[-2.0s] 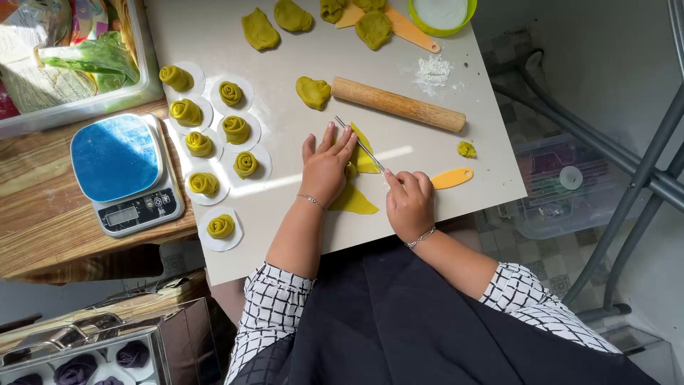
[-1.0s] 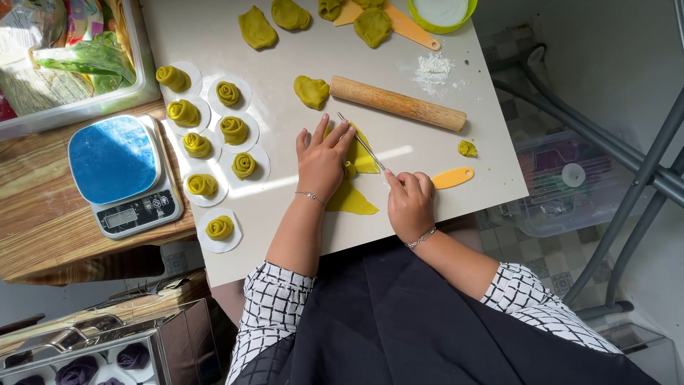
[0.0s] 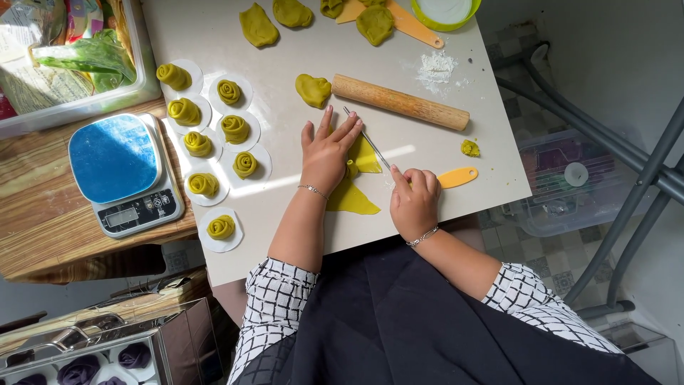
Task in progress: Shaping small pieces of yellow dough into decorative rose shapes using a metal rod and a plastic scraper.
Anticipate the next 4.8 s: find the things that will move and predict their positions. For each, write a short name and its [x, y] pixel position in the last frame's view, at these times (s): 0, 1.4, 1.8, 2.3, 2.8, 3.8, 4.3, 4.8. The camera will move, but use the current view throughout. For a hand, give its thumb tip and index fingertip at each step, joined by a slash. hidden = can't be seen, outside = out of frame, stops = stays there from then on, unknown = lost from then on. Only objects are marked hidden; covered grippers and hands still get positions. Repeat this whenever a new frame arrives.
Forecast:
thin metal rod: [370, 142] [368, 167] [368, 169] [360, 166] [358, 166] [357, 160] [353, 151] [357, 151]
left hand: [345, 143]/[360, 124] [330, 177]/[328, 155] [351, 186]/[341, 163] [355, 188]/[340, 162] [358, 189]/[342, 165] [358, 190]/[341, 162] [355, 172]/[335, 146] [358, 181]/[342, 150]
right hand: [402, 184]/[393, 168] [412, 178]/[399, 176] [406, 177]/[396, 175] [391, 186]/[392, 167] [389, 187]/[393, 165] [381, 182]/[384, 156] [377, 161]/[381, 137] [378, 173]/[381, 145]

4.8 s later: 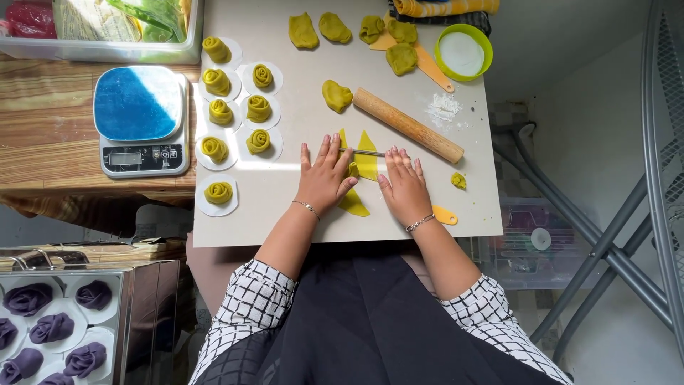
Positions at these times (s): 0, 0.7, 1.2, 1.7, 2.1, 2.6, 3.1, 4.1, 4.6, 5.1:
thin metal rod: [364, 152] [361, 145] [362, 139] [366, 134] [367, 136] [367, 142] [369, 134] [368, 127] [369, 136] [371, 135]
left hand: [360, 176]/[350, 149] [357, 167]/[347, 142] [361, 154]/[349, 131] [361, 141]/[350, 120] [360, 148]/[351, 126] [358, 153]/[348, 134] [361, 153]/[350, 131] [359, 145]/[351, 123] [356, 142]/[346, 125] [347, 136]/[342, 125]
right hand: [378, 176]/[386, 154] [376, 169]/[385, 148] [377, 159]/[386, 139] [377, 153]/[386, 131] [380, 151]/[385, 133] [391, 159]/[382, 149] [386, 156]/[384, 140] [382, 151]/[387, 132] [396, 146]/[393, 142] [402, 142]/[397, 145]

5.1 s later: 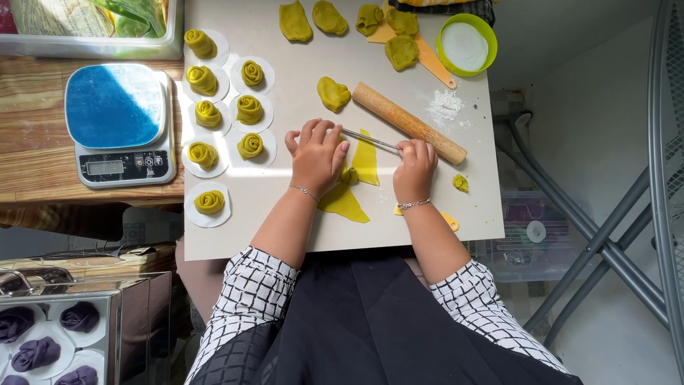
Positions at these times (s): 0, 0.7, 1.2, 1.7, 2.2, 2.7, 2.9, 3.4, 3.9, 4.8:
thin metal rod: [372, 140] [404, 175] [392, 164] [342, 164] [342, 173] [339, 177] [342, 175] stops
left hand: [346, 143]/[340, 129] [303, 132]/[306, 118] [300, 161]/[307, 148] [331, 216]/[310, 188] [337, 214]/[330, 188] [344, 214]/[336, 193] [349, 215]/[336, 191] stops
right hand: [404, 147]/[398, 149] [427, 207]/[424, 204] [419, 190]/[414, 189] [377, 145]/[374, 152] [373, 151]/[369, 156] [376, 155]/[366, 156] [375, 158]/[362, 159] [372, 164]/[360, 162] [367, 166]/[354, 163] [365, 167]/[350, 161]

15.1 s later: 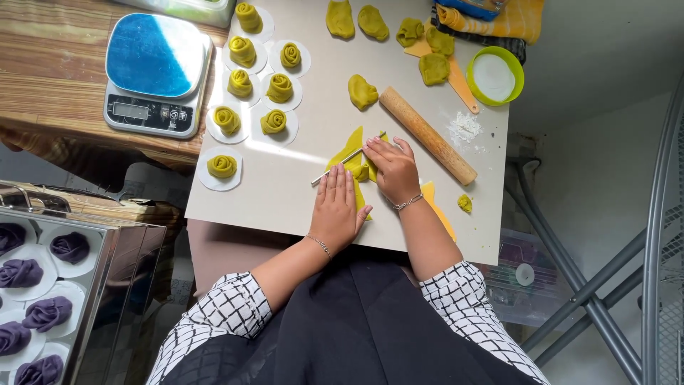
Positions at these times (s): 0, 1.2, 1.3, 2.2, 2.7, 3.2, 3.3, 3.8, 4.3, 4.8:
left hand: [371, 207]/[349, 174] [372, 201]/[345, 166] [372, 201]/[345, 167] [366, 203]/[351, 174] [368, 199]/[344, 169] [369, 200]/[346, 168] [371, 201]/[346, 167] [371, 202]/[349, 170] [370, 191]/[344, 161] [370, 192]/[346, 162]

